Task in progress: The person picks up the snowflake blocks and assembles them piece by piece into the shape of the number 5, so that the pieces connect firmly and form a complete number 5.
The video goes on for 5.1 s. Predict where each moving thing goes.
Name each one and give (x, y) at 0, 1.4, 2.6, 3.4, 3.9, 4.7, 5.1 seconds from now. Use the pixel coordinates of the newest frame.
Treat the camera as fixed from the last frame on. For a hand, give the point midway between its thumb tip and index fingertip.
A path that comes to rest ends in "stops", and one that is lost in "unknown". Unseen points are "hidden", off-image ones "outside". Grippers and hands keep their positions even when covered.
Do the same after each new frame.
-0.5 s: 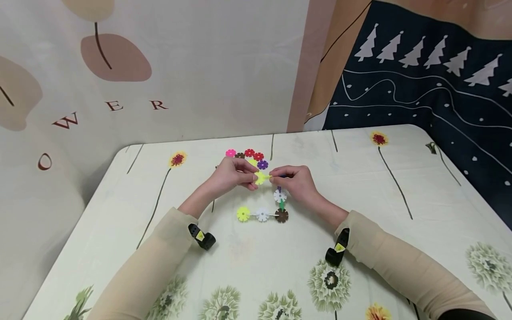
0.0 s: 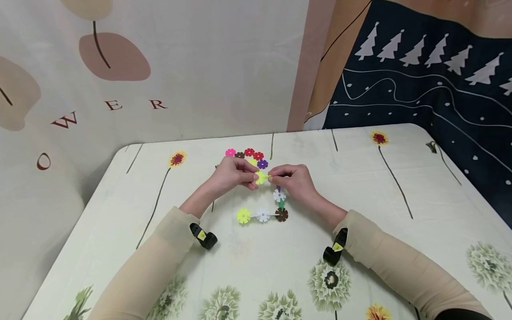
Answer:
purple snowflake block: hidden hidden (231, 162) (229, 170) (237, 176) (246, 173) (246, 175)
left hand: (251, 176) (245, 177) (222, 160) (222, 168) (227, 174) (235, 172) (236, 174)
right hand: (262, 177) (253, 179) (252, 178) (252, 178) stops

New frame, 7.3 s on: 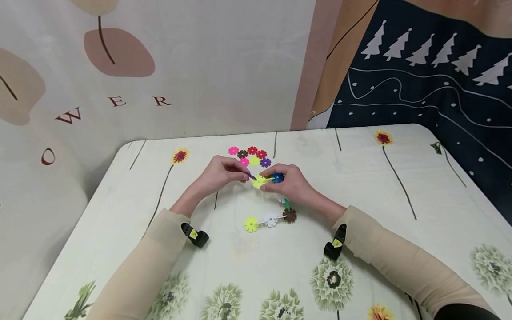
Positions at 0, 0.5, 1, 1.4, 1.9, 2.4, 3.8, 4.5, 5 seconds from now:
pink snowflake block: (245, 162) (245, 162) (245, 162) (245, 162) (244, 162) (244, 164) (246, 175) stops
left hand: (241, 176) (244, 177) (243, 177) (230, 167) (234, 160) (235, 162) (238, 170) (242, 172) (244, 170)

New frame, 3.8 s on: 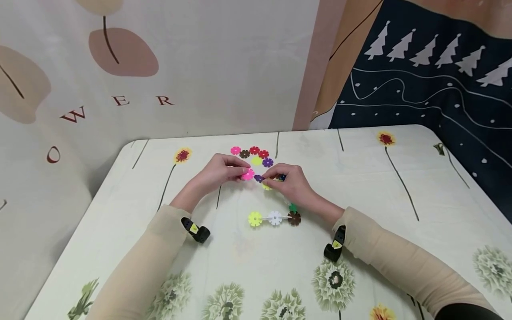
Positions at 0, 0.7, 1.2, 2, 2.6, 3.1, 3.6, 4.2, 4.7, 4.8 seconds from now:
multicolored snowflake block chain: (291, 208) (292, 209) (292, 210) (294, 209) (295, 212) stops
purple snowflake block: (258, 178) (258, 180) (260, 178) (260, 177) (263, 177) (267, 178) (267, 181) (266, 183) stops
pink snowflake block: (248, 175) (249, 176) (252, 174) (252, 176) (256, 175) (258, 178) (259, 179) (258, 183) stops
left hand: (240, 170) (244, 172) (246, 170) (246, 171) (246, 171) (248, 174) (245, 173) (226, 155) (227, 148) (227, 148)

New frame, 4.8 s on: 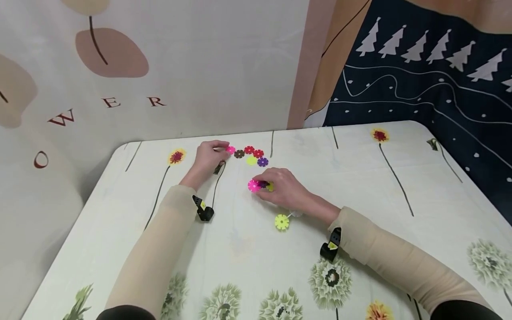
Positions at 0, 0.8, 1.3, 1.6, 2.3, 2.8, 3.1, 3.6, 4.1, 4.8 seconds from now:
multicolored snowflake block chain: (294, 213) (292, 213) (291, 213) (291, 213) (291, 213) (293, 213) (293, 213) (294, 213) (296, 213) (306, 188)
pink snowflake block: (230, 150) (228, 167) (241, 176) (244, 178) (248, 178) (247, 179) (248, 180) (247, 180) (250, 180) (250, 184)
left hand: (221, 149) (221, 166) (233, 175) (236, 176) (238, 176) stops

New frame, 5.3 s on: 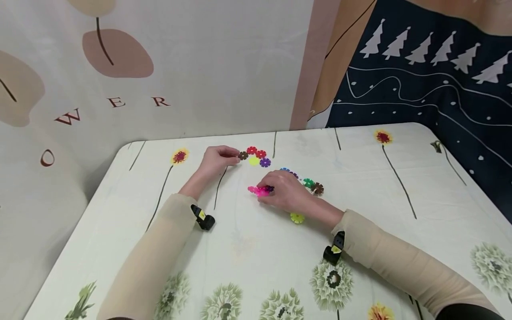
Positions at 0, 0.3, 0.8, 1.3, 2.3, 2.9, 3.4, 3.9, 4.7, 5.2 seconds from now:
brown snowflake block: (242, 156) (243, 155) (237, 169) (237, 180) (244, 189) (245, 190) (246, 189) (248, 187) stops
left hand: (232, 156) (236, 152) (231, 168) (230, 178) (238, 185) stops

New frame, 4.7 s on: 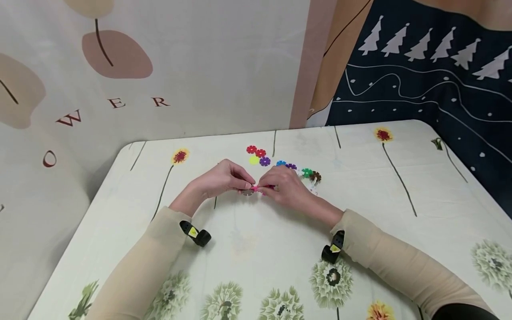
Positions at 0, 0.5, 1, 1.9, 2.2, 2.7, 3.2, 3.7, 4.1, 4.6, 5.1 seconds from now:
pink snowflake block: (257, 188) (258, 187) (260, 184) (267, 187) (269, 189) stops
brown snowflake block: (249, 190) (250, 187) (252, 185) (259, 187) (261, 191) stops
yellow snowflake block: (254, 160) (254, 160) (254, 160) (254, 160) (254, 160) (254, 160) (248, 171) (247, 186) (251, 189) stops
left hand: (244, 186) (241, 185) (243, 182) (245, 177) (245, 162) (246, 161) (239, 170) (237, 185) (241, 188) (242, 190) (244, 191)
right hand: (250, 190) (254, 189) (255, 187) (251, 190) (253, 195) stops

